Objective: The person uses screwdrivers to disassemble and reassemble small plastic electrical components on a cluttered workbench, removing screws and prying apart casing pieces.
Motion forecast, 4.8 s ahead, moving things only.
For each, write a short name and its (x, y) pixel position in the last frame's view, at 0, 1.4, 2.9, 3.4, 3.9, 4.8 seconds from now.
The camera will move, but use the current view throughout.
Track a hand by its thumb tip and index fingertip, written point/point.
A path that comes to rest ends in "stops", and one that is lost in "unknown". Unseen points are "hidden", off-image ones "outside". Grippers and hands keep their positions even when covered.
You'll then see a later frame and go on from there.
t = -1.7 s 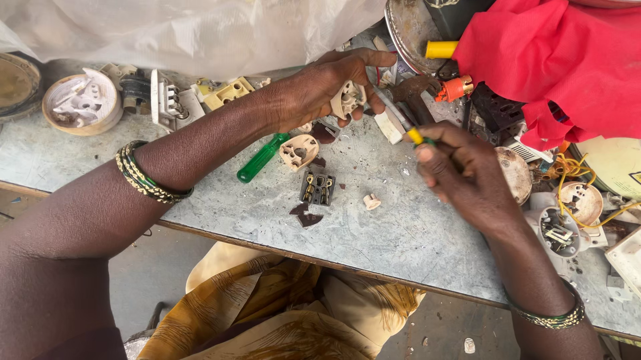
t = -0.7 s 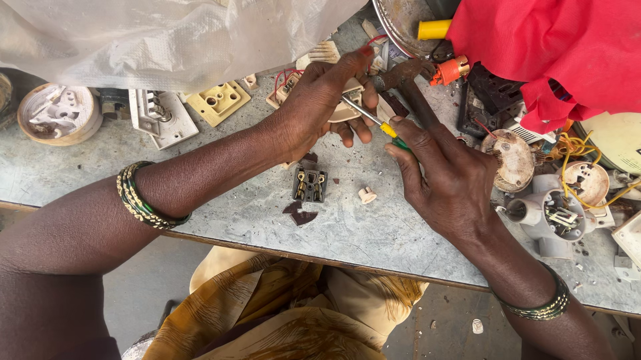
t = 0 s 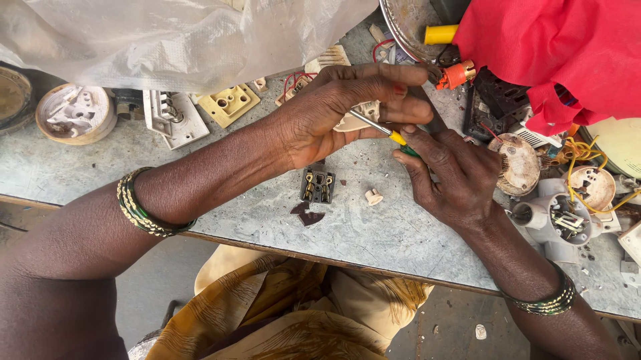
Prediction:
green screwdriver with yellow collar: (398, 138) (394, 131) (396, 145) (385, 153) (382, 163) (381, 164)
beige plastic plug casing: (358, 116) (343, 95) (340, 103) (356, 124) (341, 145) (329, 153)
left hand: (397, 85)/(411, 89) (357, 1)/(404, 78) (346, 32)/(369, 87) (378, 53)/(363, 138) (396, 95)/(400, 146) (383, 139)/(371, 182)
right hand: (396, 153)/(407, 130) (391, 150)/(404, 129) (393, 161)/(409, 139) (383, 170)/(396, 146) (382, 181)/(393, 158) (394, 167)/(389, 150)

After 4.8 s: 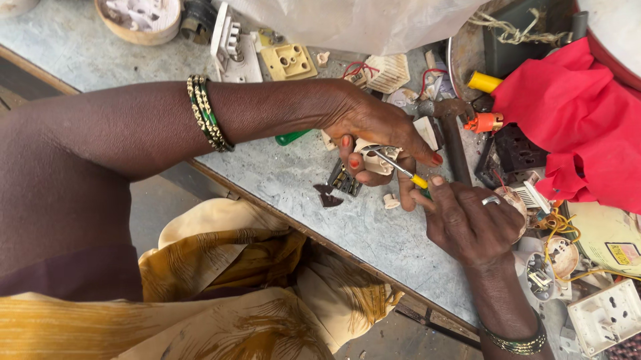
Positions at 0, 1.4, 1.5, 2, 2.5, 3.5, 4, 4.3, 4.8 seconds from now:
green screwdriver with yellow collar: (421, 183) (439, 171) (436, 173) (429, 175) (427, 180) (474, 154) (491, 155) (456, 148) (433, 159)
beige plastic plug casing: (378, 158) (403, 129) (404, 127) (403, 127) (405, 111) (412, 185) (445, 167) (434, 168) (418, 169)
left hand: (440, 161)/(403, 197) (459, 77)/(448, 133) (458, 76)/(450, 128) (465, 80)/(454, 136) (448, 58)/(434, 118) (413, 205)/(426, 171) (437, 190)/(485, 129) (421, 156)/(439, 150) (408, 152)/(405, 156)
right hand: (429, 190)/(436, 172) (439, 190)/(448, 168) (440, 189)/(448, 166) (431, 194)/(435, 172) (430, 196)/(432, 178) (475, 164)/(477, 162) (450, 178)/(462, 167) (433, 170)/(437, 165) (406, 189)/(425, 164)

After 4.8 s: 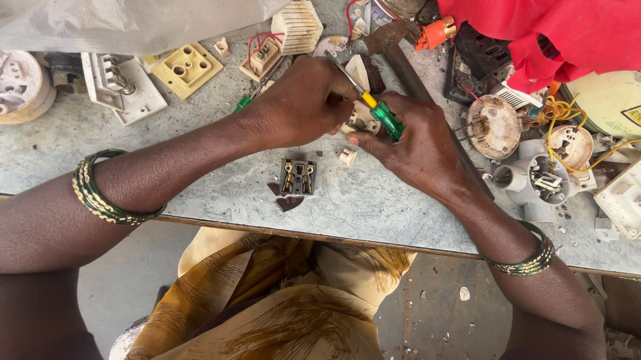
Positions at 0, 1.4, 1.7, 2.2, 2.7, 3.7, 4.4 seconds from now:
green screwdriver with yellow collar: (371, 101) (367, 126) (367, 123) (362, 116) (341, 102) hidden (342, 107)
beige plastic plug casing: (361, 118) (304, 73) (311, 76) hidden hidden hidden hidden
left hand: (344, 102)/(345, 108) (339, 13)/(330, 70) (352, 26)/(354, 61) (362, 19)/(358, 55) outside outside (235, 3)/(241, 36)
right hand: (352, 145)/(365, 110) (376, 148)/(371, 112) (375, 144)/(369, 110) (371, 139)/(367, 104) (353, 125)/(356, 87) (321, 130)/(280, 120) (504, 118)/(512, 107)

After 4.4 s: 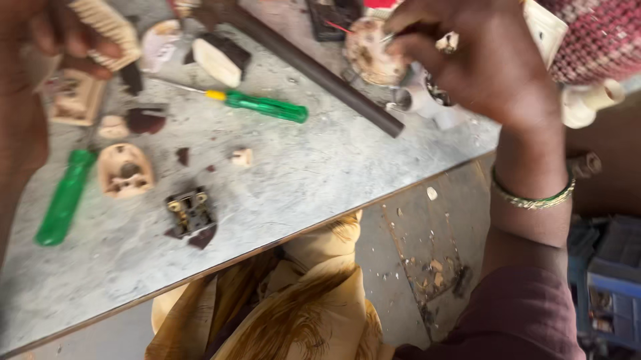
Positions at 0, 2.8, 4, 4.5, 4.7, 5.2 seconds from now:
beige plastic plug casing: hidden hidden (72, 20) outside outside (35, 164)
right hand: (390, 52)/(393, 38) (476, 64)/(461, 56) (124, 78)/outside outside outside outside

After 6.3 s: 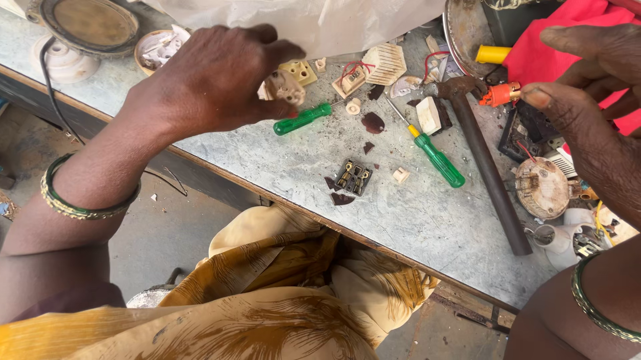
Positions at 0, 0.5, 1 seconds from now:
all-green-handled screwdriver: (322, 110) (322, 110) (354, 50)
left hand: (295, 115)/(299, 55) (299, 110)/(290, 56) (346, 83)/(326, 76)
right hand: (527, 97)/(555, 48) (515, 96)/(542, 37) (509, 90)/(536, 43)

